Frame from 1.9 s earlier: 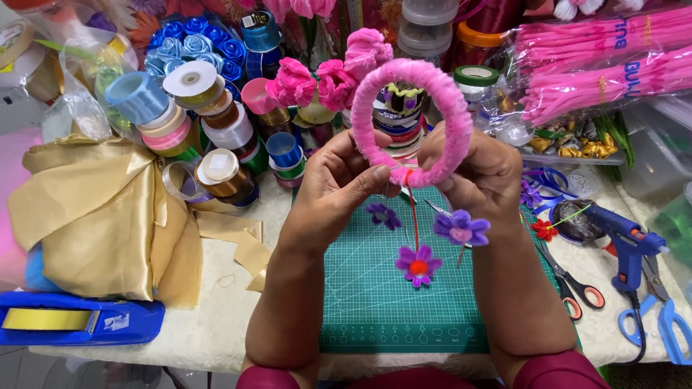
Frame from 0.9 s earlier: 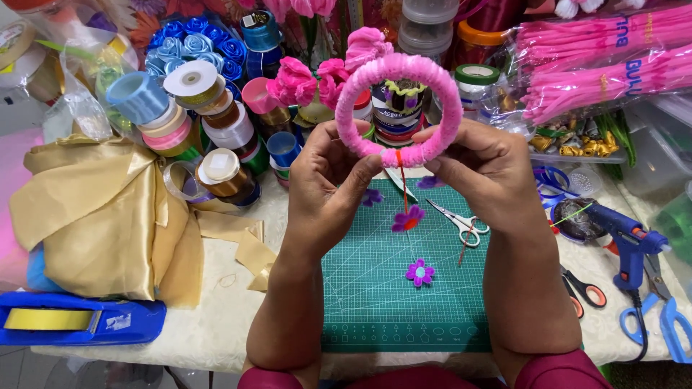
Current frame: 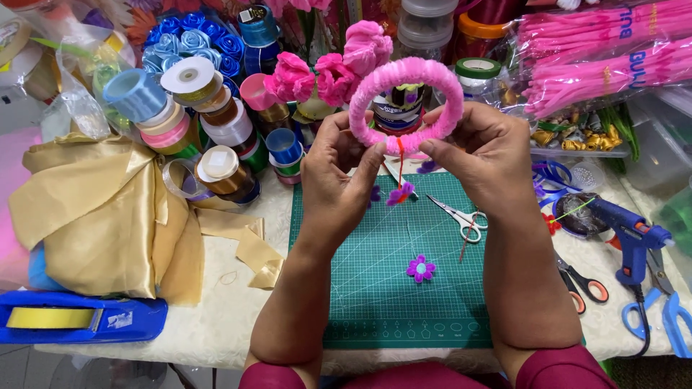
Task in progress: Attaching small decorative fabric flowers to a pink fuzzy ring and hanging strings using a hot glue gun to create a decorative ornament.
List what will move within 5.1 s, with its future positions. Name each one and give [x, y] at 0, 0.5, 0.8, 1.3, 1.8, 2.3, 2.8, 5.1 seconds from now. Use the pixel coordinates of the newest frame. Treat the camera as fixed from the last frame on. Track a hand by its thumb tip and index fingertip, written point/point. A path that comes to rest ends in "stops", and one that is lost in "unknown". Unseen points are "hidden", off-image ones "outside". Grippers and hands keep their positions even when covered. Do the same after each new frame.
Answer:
pink fuzzy ring with hanging flowers: [407, 106] [421, 95] [424, 94] [422, 92] [405, 103] [378, 83] [391, 87] [376, 94]
left hand: [387, 145]/[372, 117] [403, 151]/[375, 107] [403, 151]/[370, 106] [401, 147]/[368, 104] [386, 152]/[391, 128] [370, 139]/[369, 123] [384, 143]/[382, 131] [356, 139]/[355, 114]
right hand: [418, 144]/[425, 121] [432, 137]/[442, 119] [434, 135]/[443, 116] [432, 136]/[443, 121] [424, 138]/[427, 116] [399, 141]/[410, 140] [404, 147]/[413, 156] unknown

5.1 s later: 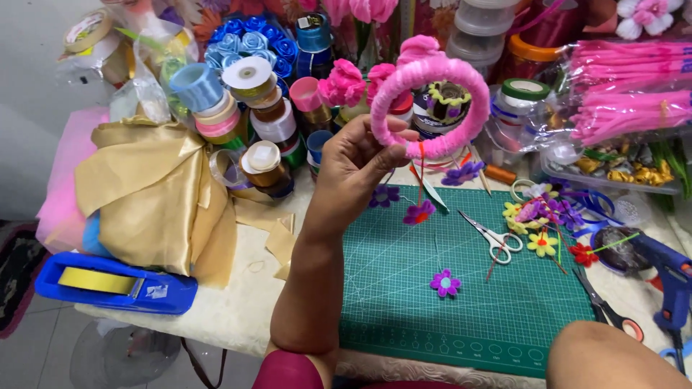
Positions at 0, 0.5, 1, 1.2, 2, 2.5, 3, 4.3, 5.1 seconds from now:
pink fuzzy ring with hanging flowers: [429, 107] [430, 109] [425, 108] [426, 106] [416, 105] [442, 114] [446, 114] [444, 115] [456, 120]
purple flower with light blue center and stem: [444, 283] [444, 283] [444, 283] [444, 283] [444, 278] [438, 252] [442, 261] [449, 269] [447, 282]
left hand: [405, 148]/[405, 124] [405, 149]/[406, 127] [400, 149]/[400, 127] [401, 148]/[403, 126] [392, 153]/[395, 129] [414, 157]/[419, 133] [417, 158]/[421, 135] [416, 158]/[418, 134] [424, 164]/[428, 139]

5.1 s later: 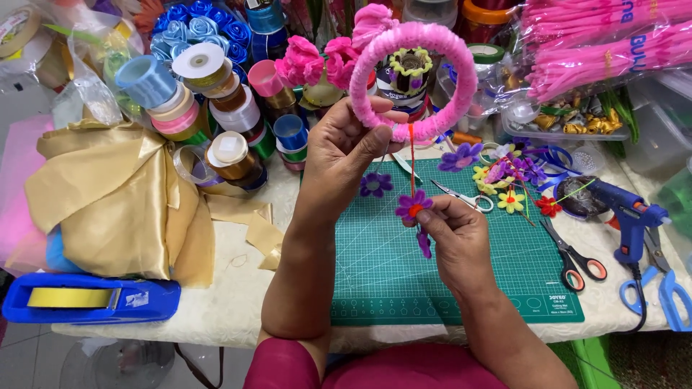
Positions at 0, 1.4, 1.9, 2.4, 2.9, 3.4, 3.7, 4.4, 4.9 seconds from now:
pink fuzzy ring with hanging flowers: [414, 82] [418, 83] [417, 125] [392, 189] [380, 186] [378, 174] [393, 181] [394, 190] [384, 175]
purple flower with light blue center and stem: [425, 244] [410, 246] [431, 268] [425, 290] [443, 297] [459, 279] [449, 265] [437, 270] [441, 265]
left hand: [388, 129]/[390, 105] [391, 128]/[393, 106] [399, 153]/[399, 140] [384, 203]/[380, 197] [372, 200]/[366, 193] [372, 196]/[369, 181] [379, 204]/[381, 183] [380, 209]/[378, 191] [372, 198]/[370, 180]
right hand: [418, 211]/[418, 209] [415, 218]/[418, 211] [428, 234]/[428, 226] [413, 260]/[412, 255] [428, 274]/[426, 245] [446, 254]/[442, 243] [440, 240]/[437, 229] [421, 245]/[419, 236] [431, 237]/[430, 227]

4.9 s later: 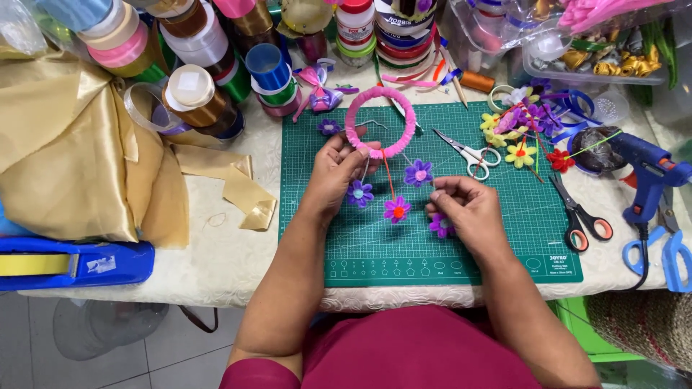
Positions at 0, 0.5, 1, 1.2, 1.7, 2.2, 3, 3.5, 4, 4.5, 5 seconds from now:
pink fuzzy ring with hanging flowers: [381, 123] [384, 125] [380, 129] [378, 134] [386, 137] stops
purple flower with light blue center and stem: [441, 225] [452, 198] [445, 198] [450, 194] [451, 197] [432, 166] [429, 183] [415, 189] [423, 175] stops
left hand: [367, 150]/[364, 128] [369, 152]/[364, 127] [366, 154]/[362, 134] [364, 156]/[359, 141] [369, 140]/[363, 125] [439, 148]/[434, 138] [434, 169]/[436, 163] [425, 161]/[430, 155] [435, 176]/[434, 162] [438, 173]/[436, 165] [436, 168]/[433, 166]
right hand: [432, 195]/[431, 184] [439, 168]/[436, 158] [437, 166]/[437, 158] [443, 161]/[446, 151] [439, 162]/[448, 146] [436, 126]/[446, 108] [440, 128]/[445, 129] [431, 134]/[435, 135] [451, 121]/[454, 123] stops

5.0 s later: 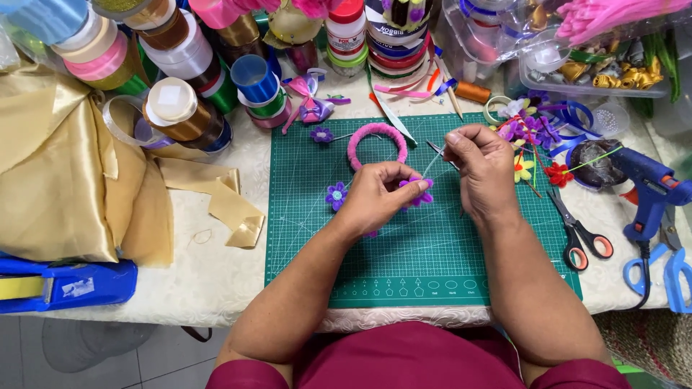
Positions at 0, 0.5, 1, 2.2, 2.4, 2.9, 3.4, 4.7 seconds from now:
purple flower with light blue center and stem: [417, 191] [415, 187] [410, 179] [423, 185] [422, 188] [449, 170] [416, 253] [388, 213]
red flower with green stem: [559, 174] [559, 175] [558, 175] [453, 235] stops
left hand: [429, 186]/[426, 184] [421, 180]/[422, 174] [410, 171]/[408, 166] [405, 156]/[408, 150] [397, 168]/[398, 153] [379, 166]/[379, 156] [367, 204]/[370, 199] [370, 223]/[365, 208]
right hand: [449, 134]/[452, 136] [525, 172]/[521, 152] [578, 175]/[583, 156] [428, 185]/[432, 163] [427, 188]/[428, 177] [467, 170]/[469, 163] [424, 245]/[415, 240] [398, 223]/[393, 206]

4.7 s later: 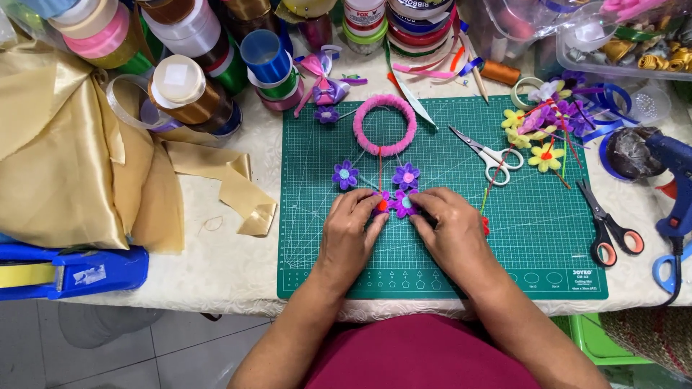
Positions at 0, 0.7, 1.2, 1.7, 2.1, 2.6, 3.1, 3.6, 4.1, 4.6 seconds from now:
left hand: [385, 213]/[381, 198] [373, 190]/[371, 180] [356, 174]/[356, 170] [359, 178]/[360, 171] [363, 180]/[361, 173] [374, 156]/[376, 150] [383, 147]/[383, 145] [383, 148]/[380, 147] [384, 148]/[380, 147] [385, 155]/[384, 147]
right hand: [414, 214]/[410, 196] [452, 166]/[442, 155] [368, 137]/[381, 125] [368, 145]/[367, 145] [377, 136]/[375, 131] [407, 148]/[397, 147] [387, 188]/[378, 181] [382, 196]/[375, 187] [426, 186]/[409, 176] [418, 194]/[406, 180]

